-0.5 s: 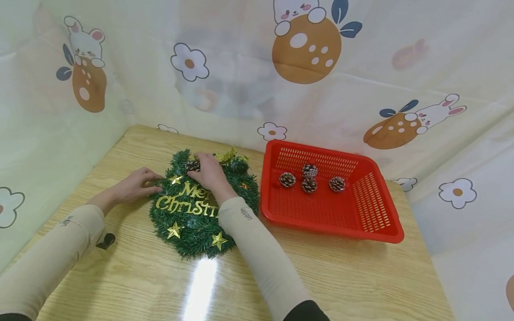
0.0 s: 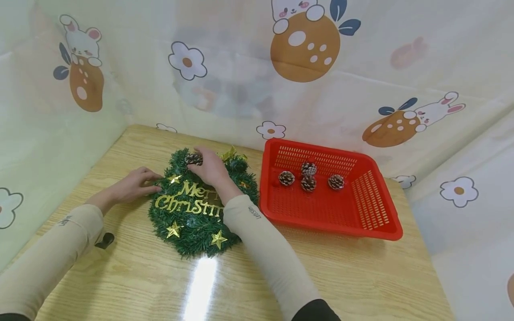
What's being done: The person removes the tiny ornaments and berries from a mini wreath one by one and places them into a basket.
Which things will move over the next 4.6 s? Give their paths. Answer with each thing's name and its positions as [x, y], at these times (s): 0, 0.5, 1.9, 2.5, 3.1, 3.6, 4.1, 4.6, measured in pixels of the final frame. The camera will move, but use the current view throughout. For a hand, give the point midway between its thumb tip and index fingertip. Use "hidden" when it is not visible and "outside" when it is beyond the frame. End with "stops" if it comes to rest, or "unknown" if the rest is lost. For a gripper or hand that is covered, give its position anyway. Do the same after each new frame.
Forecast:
small frosted pine cone: [194, 160] [221, 137] [329, 150] [333, 163] [328, 170] [323, 183] stops
right hand: [202, 156] [225, 135] [331, 152] [336, 166] [328, 174] [330, 176] [330, 169] [332, 171]

